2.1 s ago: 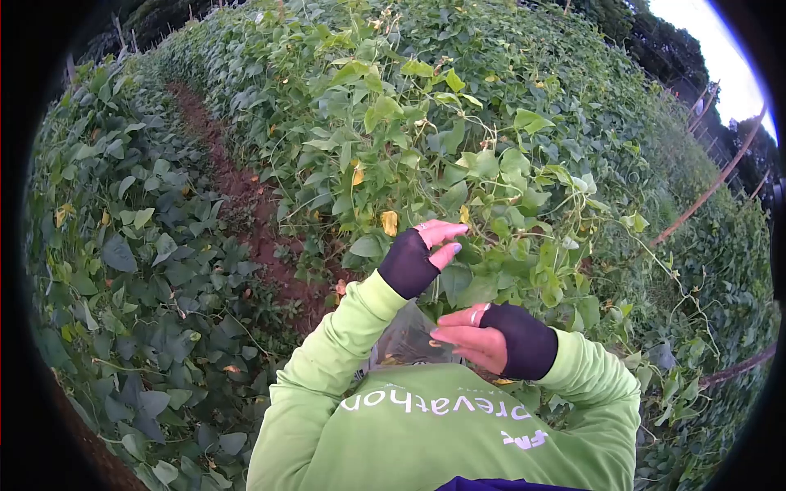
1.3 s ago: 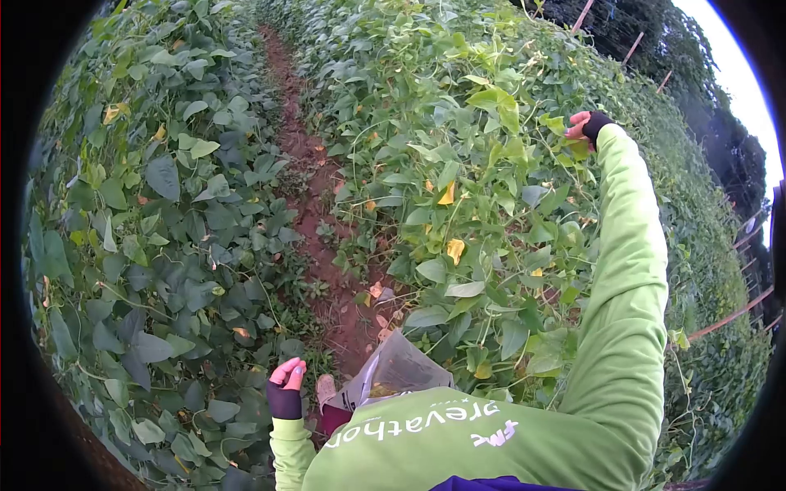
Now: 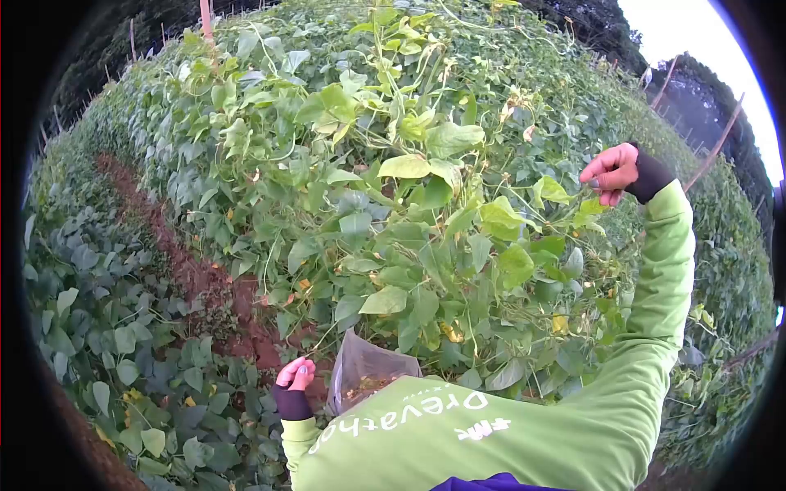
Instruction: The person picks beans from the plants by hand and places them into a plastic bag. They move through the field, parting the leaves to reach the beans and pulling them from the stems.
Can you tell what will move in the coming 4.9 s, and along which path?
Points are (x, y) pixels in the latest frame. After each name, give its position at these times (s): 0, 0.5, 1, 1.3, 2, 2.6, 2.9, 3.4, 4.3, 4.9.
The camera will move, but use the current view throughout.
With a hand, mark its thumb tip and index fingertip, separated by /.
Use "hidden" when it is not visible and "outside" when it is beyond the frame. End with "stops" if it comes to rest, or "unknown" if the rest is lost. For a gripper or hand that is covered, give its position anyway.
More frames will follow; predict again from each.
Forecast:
clear plastic bag: (368, 372) (368, 372) (368, 372) (368, 372) (368, 372) (368, 372) (368, 372) (368, 372) (330, 320) (330, 317)
left hand: (302, 370)/(301, 360) (260, 332)/(264, 326) (263, 328)/(268, 322) (270, 319)/(276, 313) (485, 129)/(485, 102) (476, 135)/(493, 117) (434, 158)/(459, 138) (316, 235)/(313, 216) (316, 327)/(318, 319) (316, 331)/(320, 322)
right hand: (599, 183)/(585, 177) (604, 206)/(591, 200) (619, 235)/(603, 224) (553, 246)/(535, 231) (532, 130)/(544, 115) (501, 168)/(502, 137) (472, 207)/(474, 166) (333, 338)/(317, 323) (464, 74)/(453, 69) (476, 78)/(464, 70)

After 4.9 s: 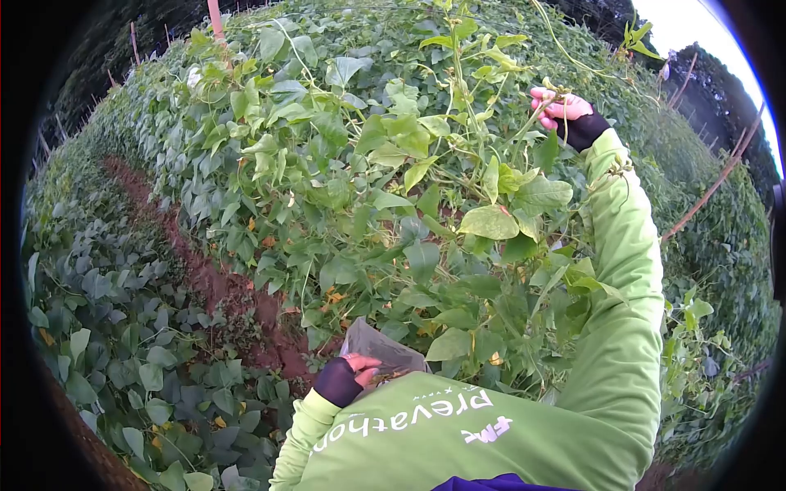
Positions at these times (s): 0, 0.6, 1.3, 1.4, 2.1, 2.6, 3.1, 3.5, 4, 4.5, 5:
clear plastic bag: (383, 354) (388, 352) (378, 353) (378, 353) (373, 359) (305, 348) stops
left hand: (375, 373)/(378, 364) (381, 377)/(384, 368) (375, 378)/(376, 368) (374, 378)/(376, 367) (323, 353)/(325, 345) (294, 289)/(299, 280) (248, 364)/(252, 356) (227, 389)/(230, 381) (222, 394)/(225, 387) (217, 381)/(218, 375) (234, 355)/(236, 350)
right hand: (548, 104)/(532, 91) (579, 80)/(570, 72) (508, 76)/(491, 62) (506, 75)/(493, 63) (629, 75)/(623, 66) (414, 400)/(415, 390) (369, 352)/(378, 337) (391, 299)/(395, 296) (347, 302)/(350, 293) (362, 191)/(365, 183) (367, 158)/(373, 152)

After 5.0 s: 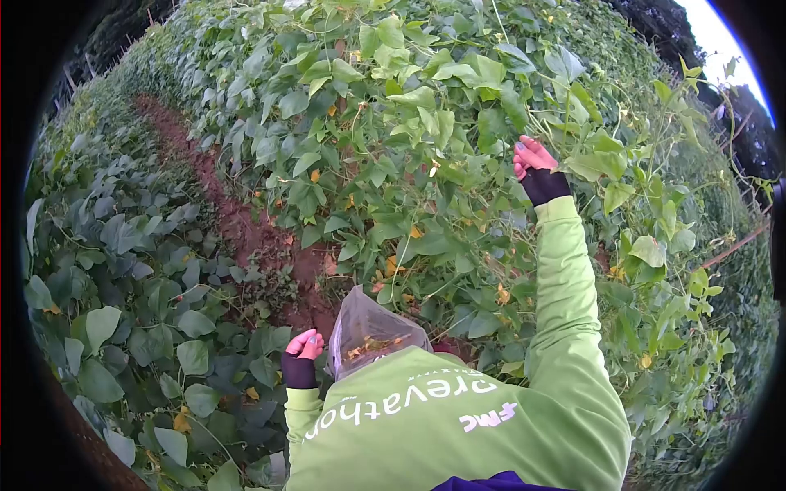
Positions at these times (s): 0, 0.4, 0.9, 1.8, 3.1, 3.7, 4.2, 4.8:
clear plastic bag: (372, 334) (372, 334) (372, 334) (372, 334) (345, 316) (345, 245) (169, 79) (169, 79)
right hand: (522, 148)/(522, 141) (536, 184)/(540, 175) (515, 229)/(513, 221) (439, 290)/(430, 282) (335, 20)/(342, 10) (352, 11)/(346, 5) (243, 138)/(227, 129) (268, 49)/(268, 41)

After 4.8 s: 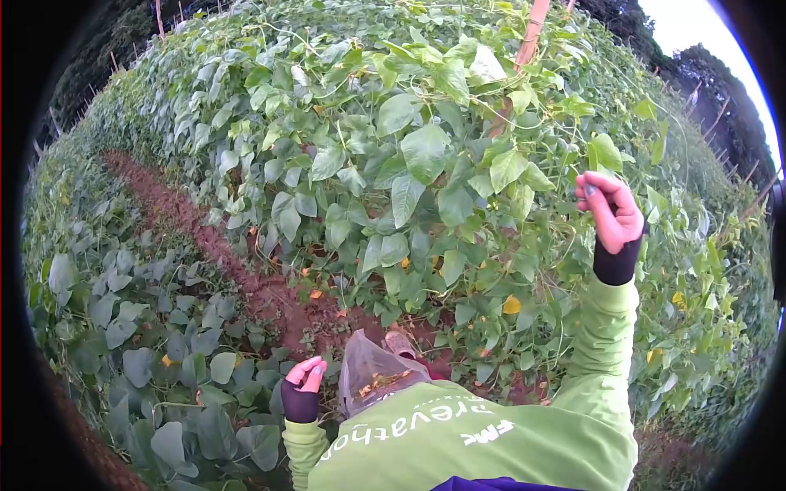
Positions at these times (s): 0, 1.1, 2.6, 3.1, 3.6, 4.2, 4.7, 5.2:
left hand: (320, 367)/(319, 357) (269, 143)/(270, 144) (241, 212)/(246, 206) (242, 213)/(247, 208) (238, 212)/(243, 207) (238, 187)/(241, 180) (292, 134)/(298, 124) (307, 119)/(309, 115)
right hand: (585, 200)/(579, 185) (306, 181)/(300, 178) (348, 32)/(351, 31) (344, 30)/(349, 29) (349, 26)/(350, 23) (273, 80)/(270, 75) (299, 195)/(298, 191) (451, 148)/(452, 138)

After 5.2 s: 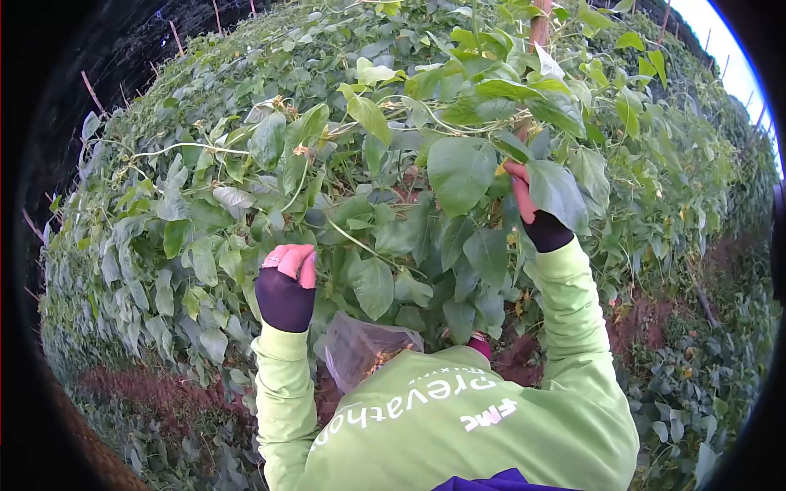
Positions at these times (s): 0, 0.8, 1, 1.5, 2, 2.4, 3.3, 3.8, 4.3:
clear plastic bag: (366, 350) (366, 350) (366, 350) (366, 350) (366, 350) (366, 350) (366, 350) (236, 358) (203, 388)
left hand: (309, 257)/(309, 251) (286, 412)/(283, 407) (284, 433)/(280, 428) (256, 464)/(251, 459) (190, 344)/(185, 332) (191, 312)/(191, 309) (194, 377)/(194, 368) (183, 382)/(182, 376) (166, 405)/(167, 404)
right hand: (516, 180)/(508, 167) (490, 143)/(485, 138) (495, 145)/(491, 141) (304, 453)/(297, 448) (202, 357)/(196, 354) (177, 302)/(171, 297) (189, 312)/(184, 312) (185, 298)/(181, 300) (170, 393)/(168, 392)

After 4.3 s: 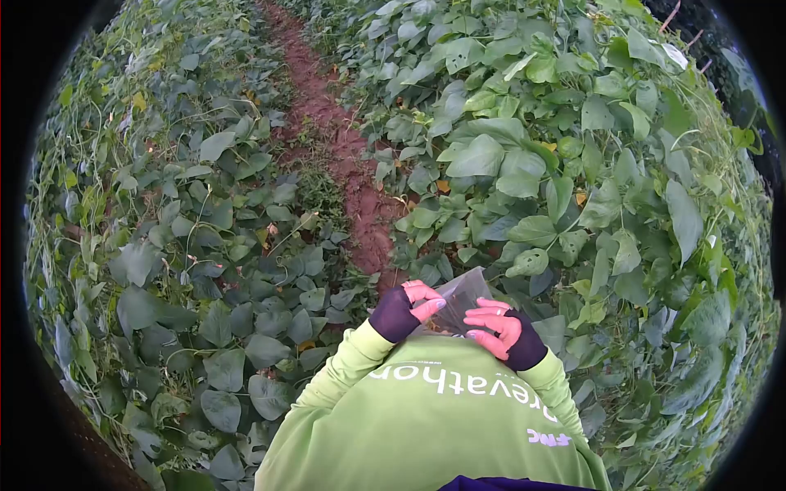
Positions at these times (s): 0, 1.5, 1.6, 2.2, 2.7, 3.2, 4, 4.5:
clear plastic bag: (454, 306) (411, 183) stops
left hand: (437, 309)/(437, 305) (369, 204)/(373, 201) (373, 203)/(377, 199) (403, 191)/(409, 188) (425, 171)/(432, 165) (412, 183)/(418, 177) (439, 47)/(443, 40) outside
right hand: (477, 330)/(472, 320) (667, 117)/(677, 115) (672, 133)/(685, 144) (656, 141)/(657, 138) (614, 42)/(616, 40) (625, 29)/(630, 33) (622, 30)/(629, 30) (627, 38)/(632, 33)

